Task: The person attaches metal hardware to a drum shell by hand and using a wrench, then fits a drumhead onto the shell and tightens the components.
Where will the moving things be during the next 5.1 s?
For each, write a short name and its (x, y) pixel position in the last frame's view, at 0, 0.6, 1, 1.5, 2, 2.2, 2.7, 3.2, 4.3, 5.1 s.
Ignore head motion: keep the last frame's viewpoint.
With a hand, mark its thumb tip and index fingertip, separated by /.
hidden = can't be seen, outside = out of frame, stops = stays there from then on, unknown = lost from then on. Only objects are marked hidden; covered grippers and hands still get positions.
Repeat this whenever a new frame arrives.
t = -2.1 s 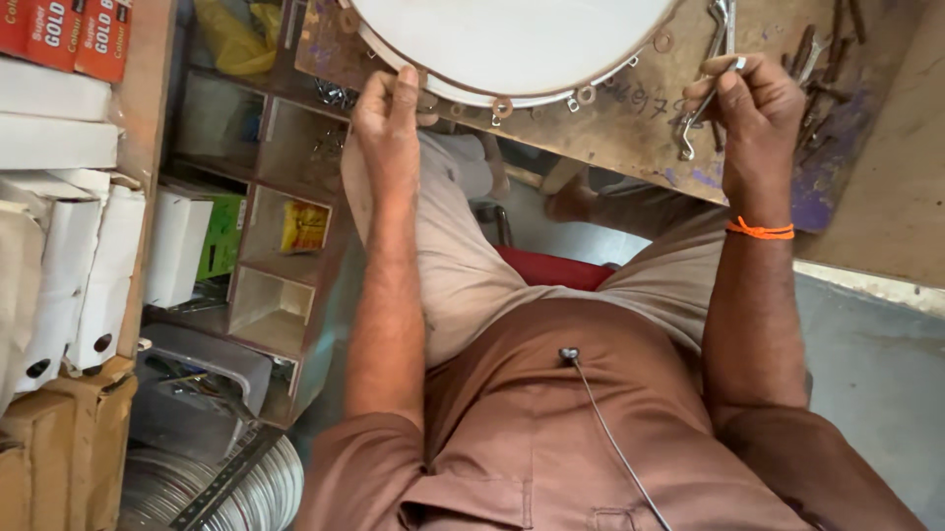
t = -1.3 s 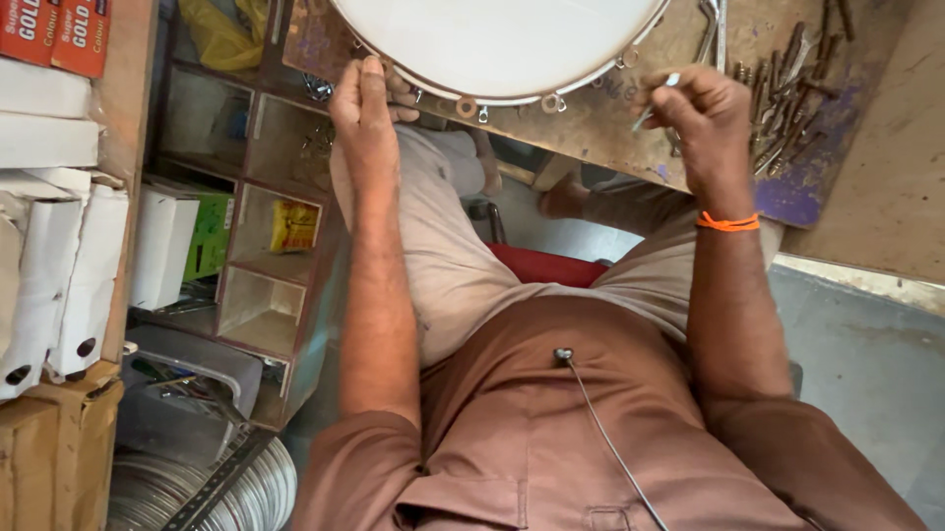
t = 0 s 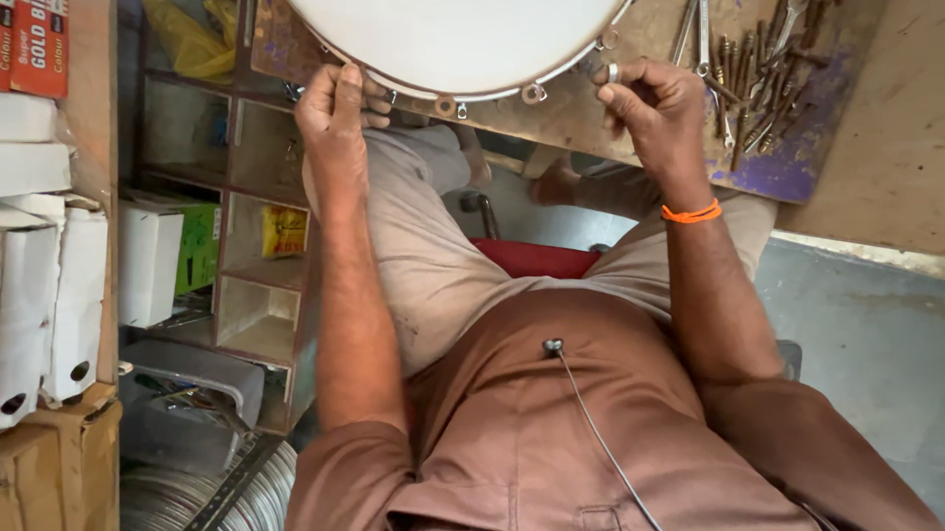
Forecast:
drum with white head and metal rim: (458, 32) (457, 41) (451, 41) (444, 14) (448, 8) (434, 5) outside outside outside outside
silver hook tension bolt: (608, 77) (560, 80) (610, 97) (584, 101) (612, 104) (616, 98) (639, 94) (636, 113) (649, 107) (656, 95)
left hand: (353, 69)/(369, 88) (345, 71)/(363, 91) (341, 68)/(362, 88) (345, 67)/(365, 89) (351, 70)/(374, 90) (329, 56)/(348, 72) (282, 50)/(231, 27) outside (458, 65)/(451, 44) (479, 60)/(484, 34)
right hand: (601, 89)/(601, 82) (564, 84)/(565, 72) (610, 102)/(607, 106) (580, 110)/(583, 108) (612, 117)/(605, 101) (617, 111)/(613, 100) (639, 104)/(645, 97) (632, 123)/(631, 112) (634, 117)/(636, 105) (645, 101)/(654, 77)

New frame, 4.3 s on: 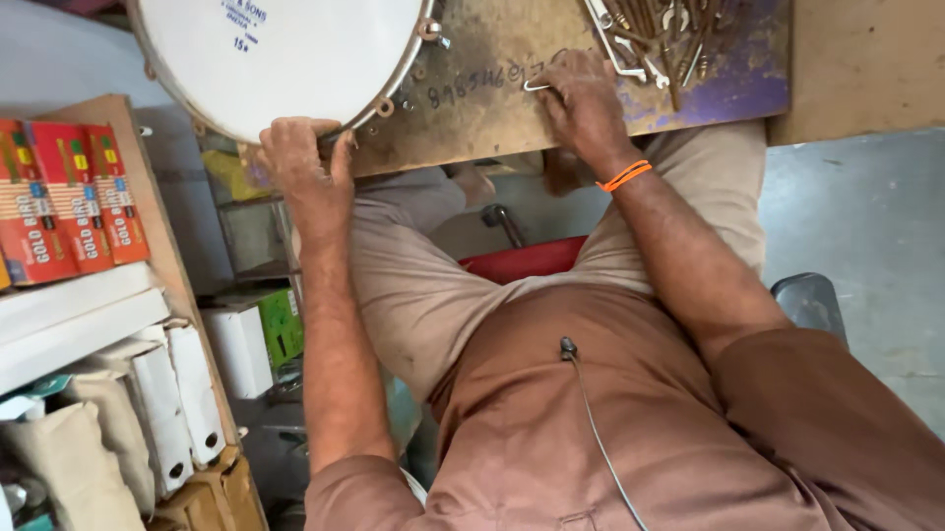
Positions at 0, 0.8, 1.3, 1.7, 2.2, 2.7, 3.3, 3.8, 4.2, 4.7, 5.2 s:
drum with white head and metal rim: (281, 37) (279, 52) (275, 66) (274, 77) (259, 75) (256, 73) (258, 75) (255, 69) (253, 76) (252, 80) (253, 84)
left hand: (350, 141)/(333, 131) (356, 133)/(346, 113) (421, 84)/(408, 66) (427, 78)/(425, 63) (440, 79)/(424, 64) (437, 78)/(428, 57) (435, 84)/(429, 58) (433, 75)/(426, 54) (425, 71)/(414, 63) (427, 64)/(408, 59) (428, 62)/(406, 57)
right hand: (540, 98)/(536, 87) (539, 80)/(534, 57) (446, 96)/(453, 75) (446, 86)/(463, 72) (447, 85)/(468, 77) (444, 89)/(450, 64) (452, 81)/(463, 68) (447, 87)/(451, 69) (451, 86)/(465, 80) (446, 82)/(463, 73) (442, 90)/(444, 66)

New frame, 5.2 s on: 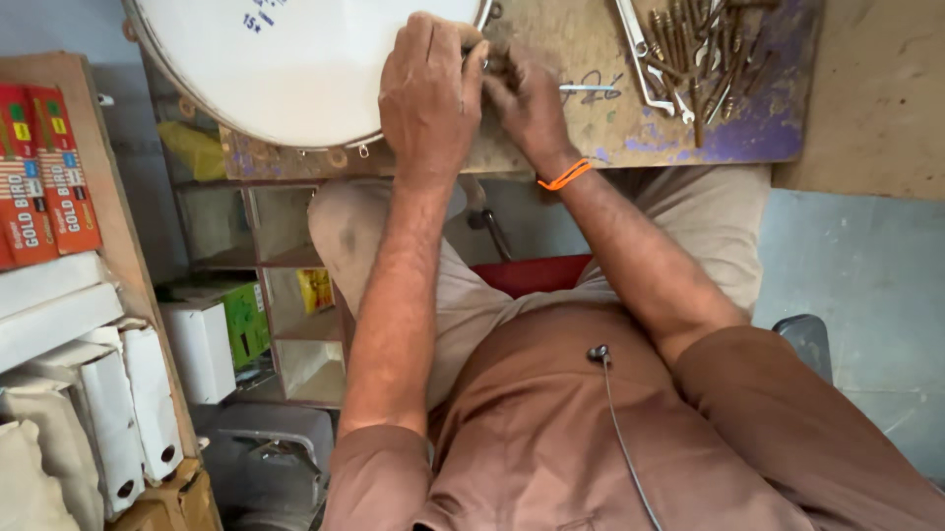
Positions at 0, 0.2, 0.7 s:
drum with white head and metal rim: (303, 41) (304, 47) outside
left hand: (485, 44)/(465, 35) (485, 47)/(464, 42) (486, 70)/(472, 63)
right hand: (480, 76)/(486, 51) (481, 73)/(503, 68) (483, 99)/(504, 89)

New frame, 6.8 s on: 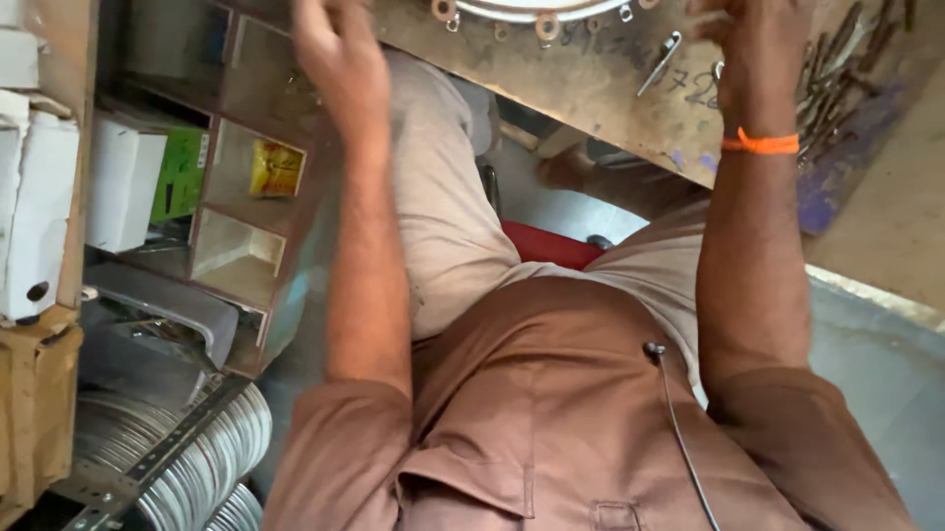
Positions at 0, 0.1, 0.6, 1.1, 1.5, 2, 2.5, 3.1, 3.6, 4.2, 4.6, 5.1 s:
drum with white head and metal rim: (539, 6) (539, 6) (539, 6) (542, 8) outside (537, 6) (538, 13) (535, 17) (534, 20) outside outside outside
left hand: outside (388, 32)/(365, 11) (455, 45)/(427, 18) (459, 43)/(431, 27) (423, 14)/outside (426, 11)/outside (418, 14)/(399, 2) outside/(399, 16) (418, 0)/(424, 18) outside/(429, 18) outside/(434, 20) (432, 5)/(439, 24)
right hand: outside outside (599, 69)/(617, 51) (616, 49)/(638, 35) (622, 55)/(631, 29) (621, 44)/(632, 17) (621, 40)/(628, 37) outside/(643, 14) (631, 8)/(622, 20) (632, 17)/(625, 27) (631, 22)/(623, 30) (635, 25)/(630, 33)

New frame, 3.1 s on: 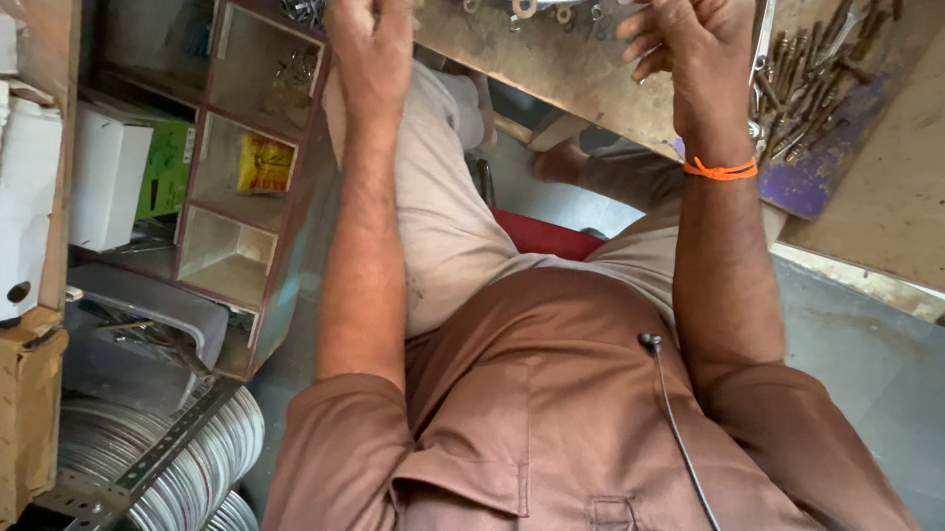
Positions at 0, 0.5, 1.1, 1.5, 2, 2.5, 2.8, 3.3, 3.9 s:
drum with white head and metal rim: (539, 3) (538, 7) outside outside outside outside outside outside outside
left hand: outside outside outside outside/(436, 2) outside/(440, 7) outside/(440, 5) outside/(441, 6) outside/(439, 14) outside/(432, 1)
right hand: outside/(648, 5) outside/(627, 10) (638, 7)/(630, 18) (637, 13)/(628, 21) (640, 16)/(634, 24) (636, 28)/(637, 39) (635, 30)/(635, 44) (638, 28)/(634, 42) (706, 43)/(696, 45)

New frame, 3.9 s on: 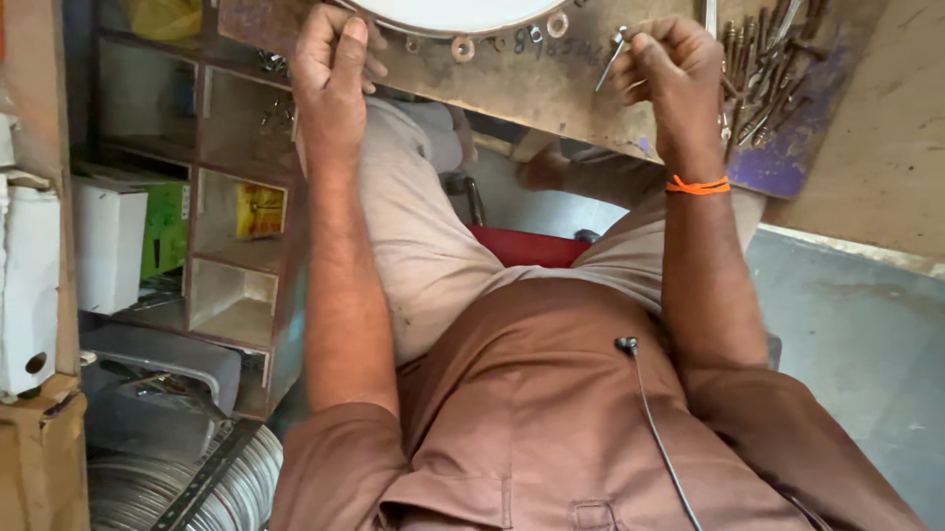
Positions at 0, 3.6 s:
right hand: (641, 33)/(632, 36) (696, 37)/(708, 22)

